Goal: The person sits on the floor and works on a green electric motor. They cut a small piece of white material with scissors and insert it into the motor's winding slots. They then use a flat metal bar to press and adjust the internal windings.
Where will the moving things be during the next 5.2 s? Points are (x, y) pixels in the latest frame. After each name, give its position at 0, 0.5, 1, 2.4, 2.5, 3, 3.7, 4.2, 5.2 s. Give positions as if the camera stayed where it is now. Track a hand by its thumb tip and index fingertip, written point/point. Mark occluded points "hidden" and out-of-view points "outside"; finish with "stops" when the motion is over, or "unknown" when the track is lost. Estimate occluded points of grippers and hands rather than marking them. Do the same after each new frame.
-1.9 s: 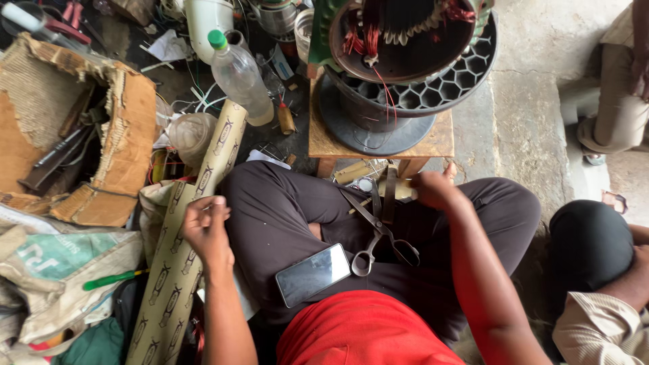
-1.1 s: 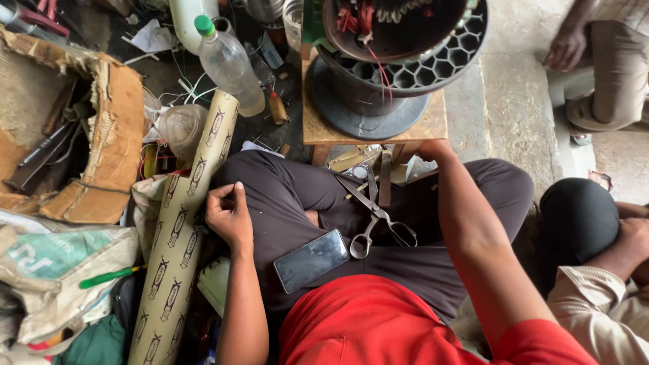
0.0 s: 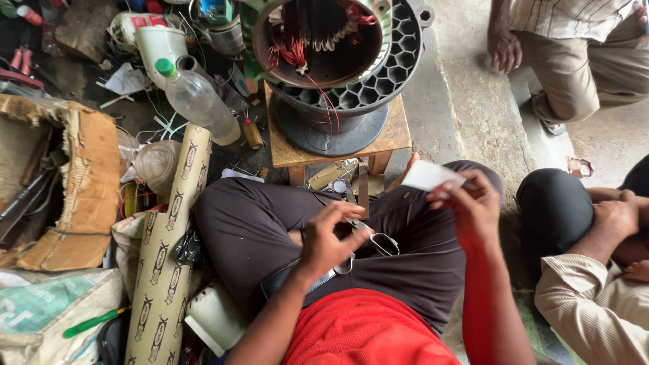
small white insulation paper piece: (431, 176) (362, 204) (352, 219) (363, 227) (362, 228) (350, 223) (357, 209) (267, 211) (97, 327)
left hand: (368, 227)/(358, 205) (339, 203)/(338, 197) (335, 213)/(330, 199) (357, 230)/(351, 215) (359, 238)/(354, 217) (336, 216)/(332, 198) (339, 218)/(335, 204) (256, 212)/(254, 210) (79, 318)/(74, 314)
right hand: (446, 184)/(451, 180) (381, 221)/(383, 191) (370, 229)/(373, 211) (364, 237)/(365, 210) (366, 240)/(368, 211) (367, 242)/(372, 235) (380, 233)/(381, 217) (434, 348)/(430, 328) (437, 363)/(399, 336)

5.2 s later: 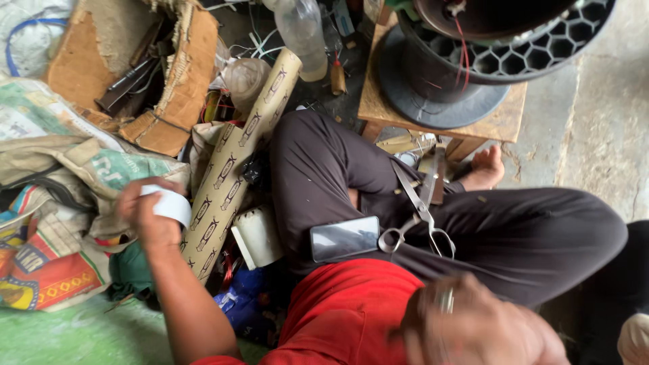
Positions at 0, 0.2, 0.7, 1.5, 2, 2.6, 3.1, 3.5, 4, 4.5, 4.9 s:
large metal scissors: (422, 214) (429, 223) (425, 199) (438, 204) (449, 197) (546, 230) (532, 212) (556, 203) (561, 204) (564, 204) (569, 200)
small white insulation paper piece: (168, 205) (230, 193) hidden hidden hidden (259, 167) (316, 178) (389, 179) (424, 182) (412, 174) (414, 175)
left hand: (158, 193)/(156, 188) (243, 188)/(239, 188) (314, 183)/(316, 172) (308, 149)/(292, 138) (295, 154)/(289, 146) (276, 132)/(276, 123) (342, 167)/(343, 153) (409, 188)/(414, 167) (443, 202)/(450, 178) (419, 188)/(424, 170) (419, 189)/(424, 170)
right hand: (451, 330)/(420, 299) (418, 238)/(436, 210) (410, 218)/(429, 184) (432, 216)/(451, 180) (448, 218)/(455, 181) (520, 235)/(542, 210) (516, 217)/(535, 196) (539, 197)/(555, 189) (542, 196)/(556, 185) (553, 200)/(559, 190) (554, 199)/(568, 187)

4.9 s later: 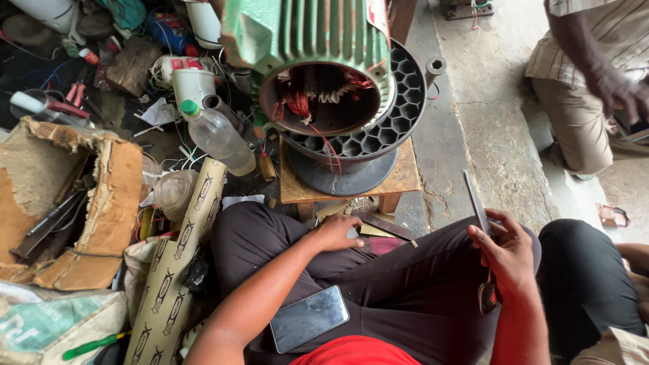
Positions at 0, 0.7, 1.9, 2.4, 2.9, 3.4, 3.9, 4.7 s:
large metal scissors: (484, 228) (487, 231) (475, 231) (411, 279) (354, 263) stops
small white insulation paper piece: (353, 232) (341, 231) (356, 246) (348, 246) (348, 238) (325, 131) (324, 84) (325, 94)
left hand: (361, 245)/(361, 225) (351, 214)/(357, 207) (348, 251)/(365, 221) (342, 272)/(344, 240) (352, 269)/(343, 220) (314, 231)/(283, 174) (277, 235)/(269, 206) (229, 221)/(230, 208)
right hand: (472, 230)/(480, 213) (477, 225)/(481, 212) (462, 227)/(471, 213) (403, 282)/(409, 261) (350, 271)/(351, 265) (341, 170)/(328, 159) (339, 124)/(317, 104) (336, 129)/(319, 109)

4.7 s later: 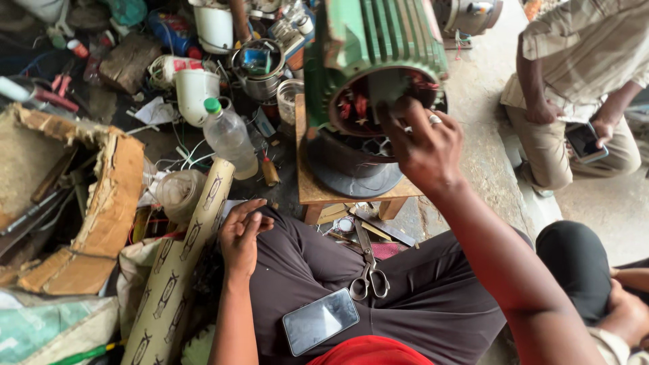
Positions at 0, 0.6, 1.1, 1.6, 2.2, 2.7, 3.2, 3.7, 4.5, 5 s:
large metal scissors: (369, 261) (369, 261) (369, 261) (369, 261) (369, 261) (369, 261) (369, 261) (369, 261) (367, 253) (381, 251)
small white insulation paper piece: (385, 89) (376, 88) (376, 89) (377, 82) (382, 86) (373, 78) (409, 161) (332, 245) (309, 250) (305, 249)
left hand: (257, 215)/(258, 203) (257, 215)/(257, 202) (257, 216)/(257, 204) (257, 215)/(257, 202) (261, 215)/(262, 203) (270, 210)/(270, 199) (285, 231)/(283, 217) (327, 251)/(311, 226) (301, 249)/(290, 250) (298, 251)/(293, 247)
right hand: (390, 124)/(379, 103) (379, 130)/(373, 96) (383, 136)/(372, 101) (378, 122)/(373, 87) (388, 123)/(376, 91) (377, 116)/(368, 83) (411, 197)/(416, 188) (382, 270)/(383, 266) (366, 263)/(369, 252) (378, 265)/(382, 247)

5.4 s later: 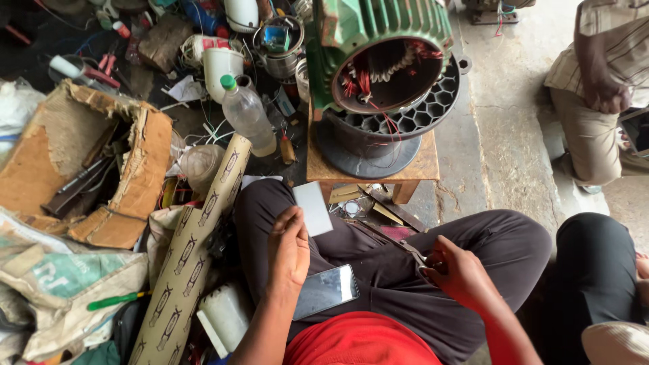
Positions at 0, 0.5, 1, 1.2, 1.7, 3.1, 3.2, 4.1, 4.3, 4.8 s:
large metal scissors: (411, 251) (386, 264) (368, 251) (366, 244) (369, 243) (368, 239) (368, 240) (369, 237) (371, 234) (373, 233)
small white insulation paper piece: (312, 209) (284, 198) (349, 197) (350, 195) (355, 194) (353, 194) (352, 194) (359, 196) (361, 199) (365, 204)
left hand: (297, 215)/(294, 209) (286, 215)/(271, 196) (350, 222)/(340, 194) (354, 225)/(340, 193) (358, 228)/(344, 190) (358, 224)/(340, 188) (358, 224)/(339, 188) (361, 228)/(347, 189) (364, 232)/(351, 191) (367, 235)/(355, 195)
right hand: (423, 270)/(435, 254) (408, 327)/(379, 258) (368, 296)/(362, 260) (363, 290)/(360, 254) (364, 291)/(362, 247) (368, 289)/(361, 244) (367, 289)/(360, 244) (364, 291)/(364, 247) (366, 288)/(364, 246) (367, 285)/(366, 245)

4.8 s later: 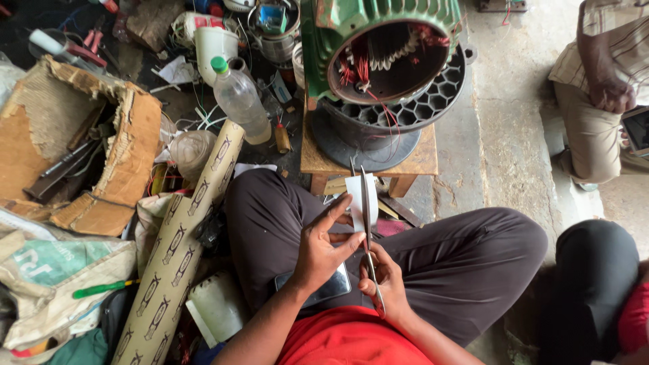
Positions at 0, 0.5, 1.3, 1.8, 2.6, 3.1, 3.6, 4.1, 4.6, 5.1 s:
large metal scissors: (367, 231) (364, 229) (366, 229) (367, 226) (373, 224) (371, 223) (391, 227) (382, 233) (389, 237) (359, 237)
small white insulation paper piece: (360, 203) (356, 204) (360, 210) (364, 218) (369, 227) (369, 234) (336, 209) (338, 230) (375, 252) hidden
left hand: (361, 236)/(350, 194) (353, 216)/(348, 190) (359, 222)/(353, 191) (363, 227)/(360, 196) (370, 235)/(366, 202) (369, 241)/(365, 207) (340, 217)/(321, 181) (338, 226)/(334, 221) (365, 264)/(357, 255) (363, 251)/(364, 245)
right hand: (359, 285)/(360, 243) (356, 287)/(355, 243) (356, 287)/(359, 242) (358, 288)/(361, 244) (366, 281)/(363, 243) (366, 282)/(363, 242) (383, 257)/(398, 225) (375, 267)/(390, 237) (376, 260)/(388, 244) (363, 259)/(375, 242)

